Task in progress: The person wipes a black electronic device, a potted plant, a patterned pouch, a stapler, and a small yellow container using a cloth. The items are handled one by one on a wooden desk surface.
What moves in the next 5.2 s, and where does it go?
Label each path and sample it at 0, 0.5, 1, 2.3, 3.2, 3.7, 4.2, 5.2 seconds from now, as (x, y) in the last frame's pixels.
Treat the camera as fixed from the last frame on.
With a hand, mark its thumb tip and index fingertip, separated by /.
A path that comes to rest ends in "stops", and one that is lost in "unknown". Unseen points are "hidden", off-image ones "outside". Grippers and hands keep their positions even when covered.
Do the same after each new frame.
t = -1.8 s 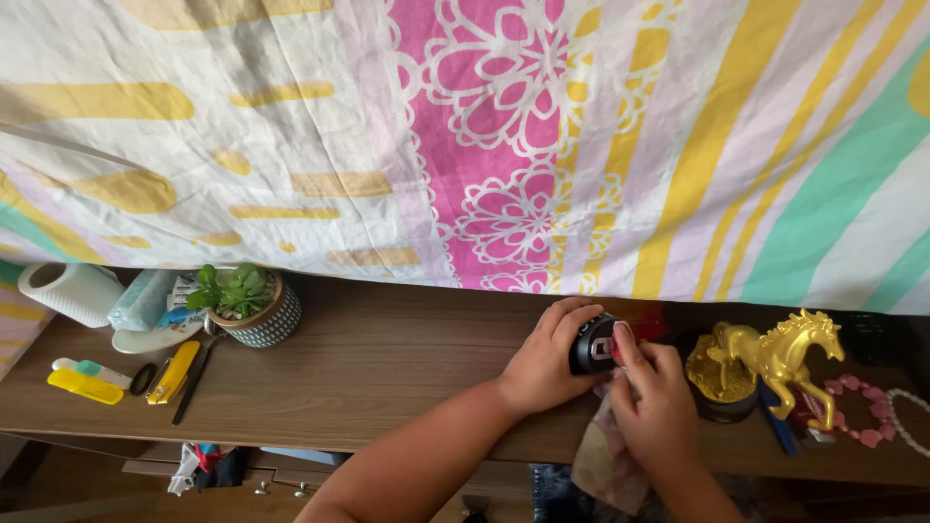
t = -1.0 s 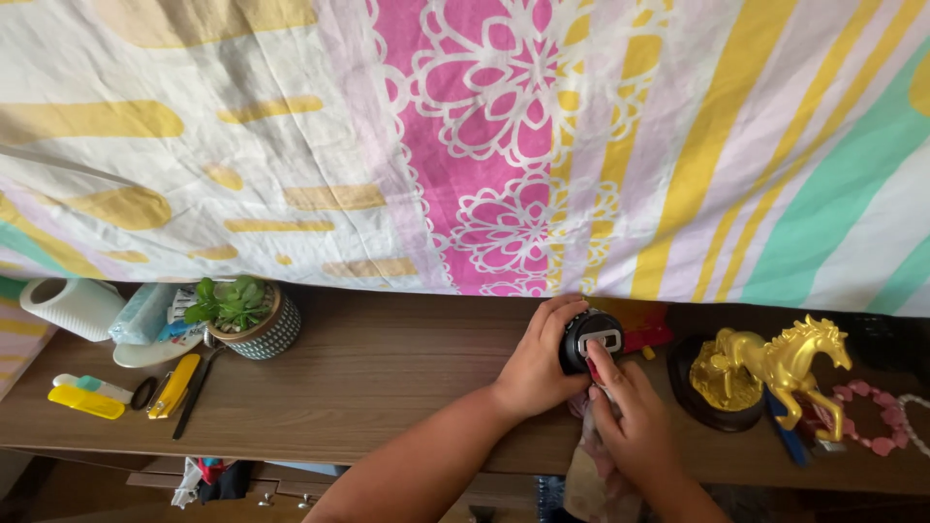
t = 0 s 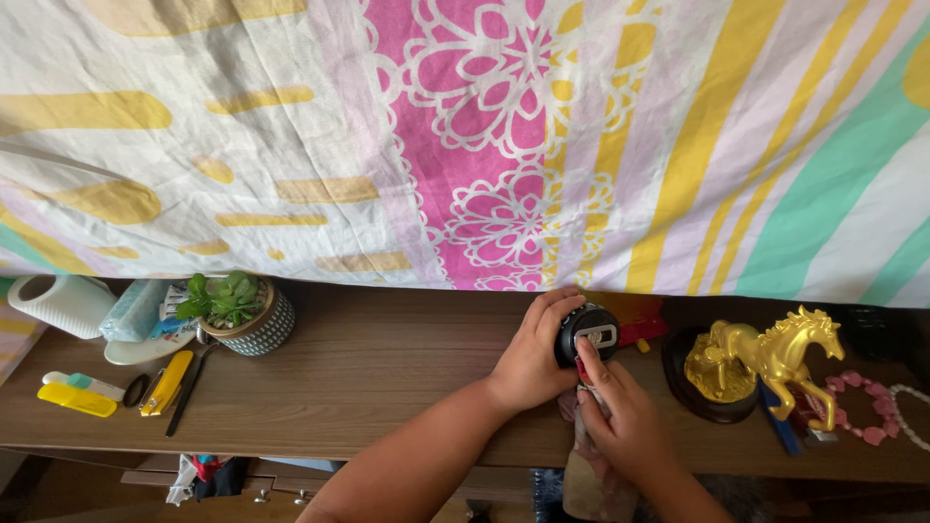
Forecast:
left hand: (582, 364)/(581, 298) (590, 366)/(568, 290) (573, 342)/(564, 296) (568, 326)/(564, 302) (572, 335)/(567, 310) (577, 340)/(566, 308) (580, 346)/(571, 312) (575, 336)/(569, 308)
right hand: (583, 399)/(580, 345) (599, 387)/(619, 331) (586, 395)/(601, 333) (588, 406)/(584, 360) (598, 395)/(593, 356) (607, 387)/(597, 342) (600, 399)/(592, 354) (602, 401)/(593, 353)

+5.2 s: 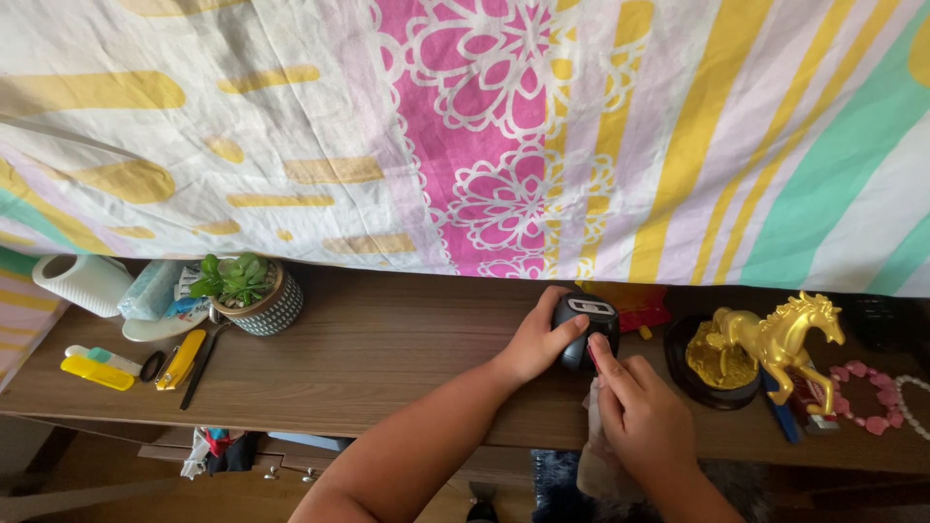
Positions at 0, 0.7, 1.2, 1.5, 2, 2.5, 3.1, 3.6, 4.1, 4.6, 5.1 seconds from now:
round black electronic device: (586, 328) (581, 325) (584, 328) (579, 320) (571, 317) (576, 321) (576, 323) (579, 324) (584, 323) (587, 329) (597, 343)
beige and pink cloth: (596, 443) (595, 434) (590, 437) (581, 441) (582, 427) (585, 425) (583, 427) (592, 437) (593, 430) (611, 423) (616, 428)
left hand: (579, 323)/(573, 297) (573, 315)/(572, 293) (582, 325)/(575, 297) (570, 310)/(567, 287) (546, 292)/(565, 286) (553, 295)/(572, 288) (554, 297)/(573, 287) (560, 304)/(574, 285) (581, 331)/(582, 287) (584, 347)/(589, 297) (596, 371)/(602, 312)
right hand: (605, 387)/(596, 339) (607, 367)/(598, 321) (596, 369)/(595, 321) (583, 376)/(582, 330) (593, 397)/(586, 357) (598, 392)/(598, 353) (594, 392)/(601, 346) (606, 382)/(616, 337) (612, 385)/(621, 344) (639, 382)/(648, 348) (633, 380)/(612, 344)

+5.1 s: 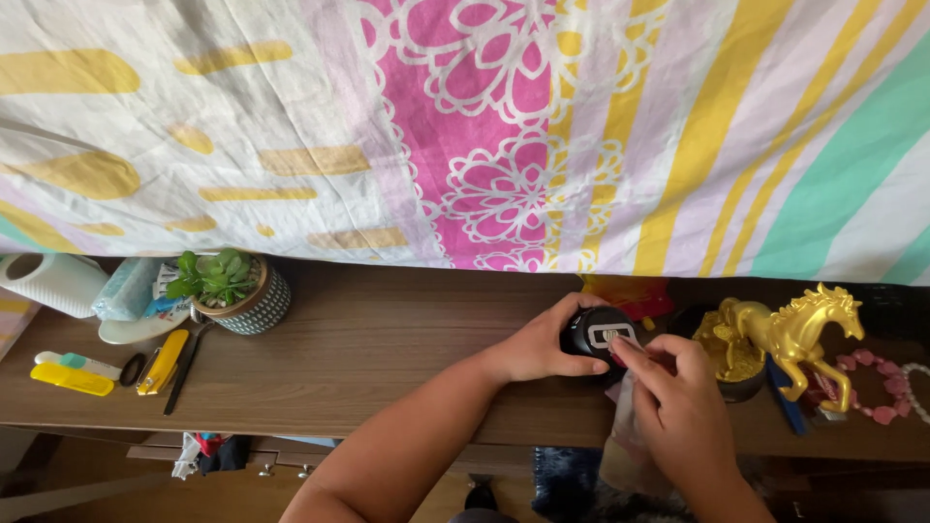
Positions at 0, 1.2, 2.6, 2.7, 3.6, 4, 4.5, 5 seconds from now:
beige and pink cloth: (622, 433) (663, 423) (626, 440) (626, 439) (629, 433) (623, 440) (632, 433) (638, 434)
right hand: (639, 382)/(616, 344) (681, 375)/(660, 341) (622, 369)/(593, 347) (630, 371)/(601, 345) (623, 352)/(597, 321) (604, 356)/(582, 328) (628, 353)/(605, 324) (628, 357)/(600, 327)

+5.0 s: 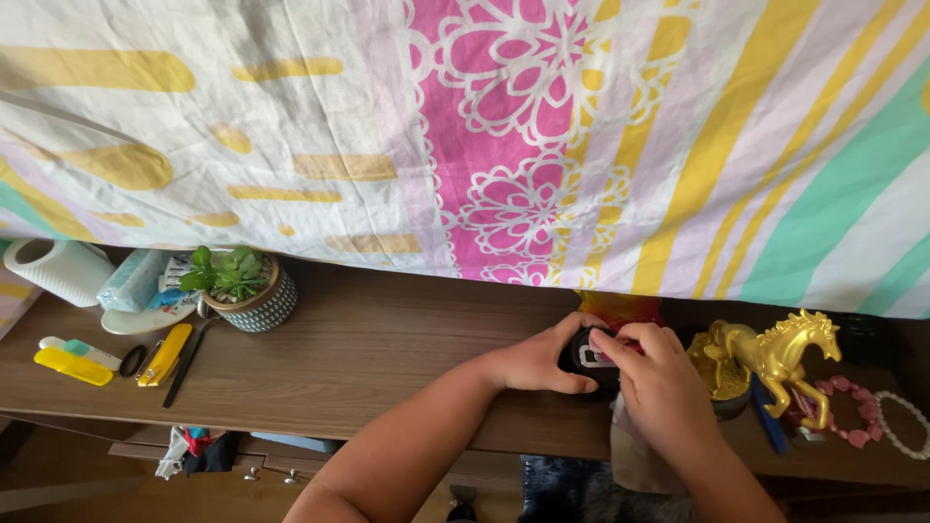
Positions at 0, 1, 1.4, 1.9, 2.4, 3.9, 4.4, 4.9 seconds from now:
right hand: (620, 367)/(595, 337) (619, 366)/(589, 339) (608, 368)/(585, 331) (614, 368)/(584, 338) (620, 368)/(592, 334) (608, 378)/(580, 358) (603, 388)/(576, 347) (619, 400)/(591, 361)

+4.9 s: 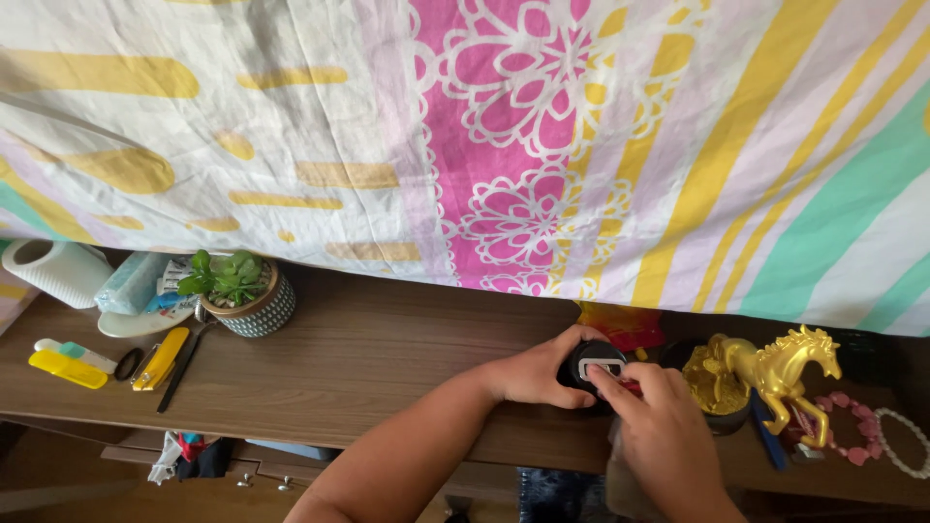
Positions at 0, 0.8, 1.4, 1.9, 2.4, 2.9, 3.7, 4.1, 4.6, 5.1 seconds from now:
round black electronic device: (593, 375) (595, 374) (593, 371) (593, 372) (595, 373) (594, 372) (593, 370) (590, 372) (601, 373) (648, 385)
beige and pink cloth: (619, 462) (634, 441) (613, 465) (617, 470) (623, 469) (624, 444) (627, 433) (614, 452) (628, 463) (649, 478)
left hand: (582, 403)/(600, 345) (584, 402)/(601, 343) (584, 400)/(601, 343) (582, 399)/(603, 341) (586, 402)/(603, 345) (584, 405)/(602, 343) (585, 402)/(603, 342) (583, 404)/(601, 342) (599, 407)/(614, 343) (650, 412)/(656, 349)
right hand: (620, 410)/(593, 371) (641, 417)/(615, 371) (604, 404)/(584, 363) (598, 405)/(581, 366) (612, 420)/(590, 379) (613, 423)/(593, 381) (637, 423)/(642, 388) (613, 422)/(598, 385) (641, 446)/(622, 411) (673, 467)/(661, 444)

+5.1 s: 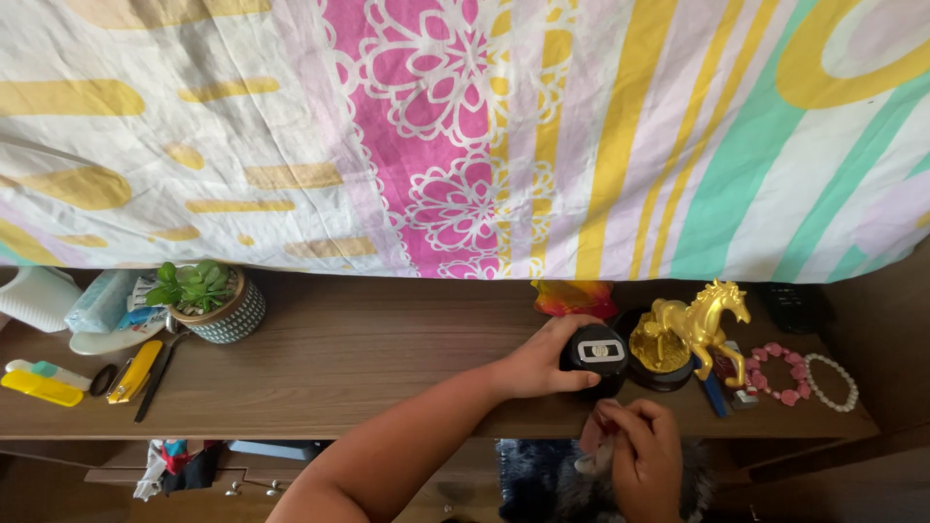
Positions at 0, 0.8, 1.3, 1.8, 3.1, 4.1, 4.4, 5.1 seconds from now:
beige and pink cloth: (594, 443) (526, 450) (318, 389) (335, 361) (469, 412) (456, 419) (443, 420) (435, 423)
succulent in patterned pot: (212, 302) (212, 302) (212, 302) (212, 302) (410, 325) (411, 336) (404, 335) (400, 329)
left hand: (590, 382)/(595, 324) (524, 393)/(521, 333) (295, 375)/(271, 325) (244, 331)/(188, 301) (394, 352)/(377, 310) (404, 359)/(402, 292) (409, 383)/(412, 294) (413, 377)/(405, 288)
right hand: (615, 431)/(603, 411) (542, 423)/(528, 410) (338, 340)/(315, 322) (314, 332)/(308, 286) (465, 369)/(466, 314) (467, 373)/(471, 318) (457, 402)/(480, 347) (450, 410)/(463, 352)

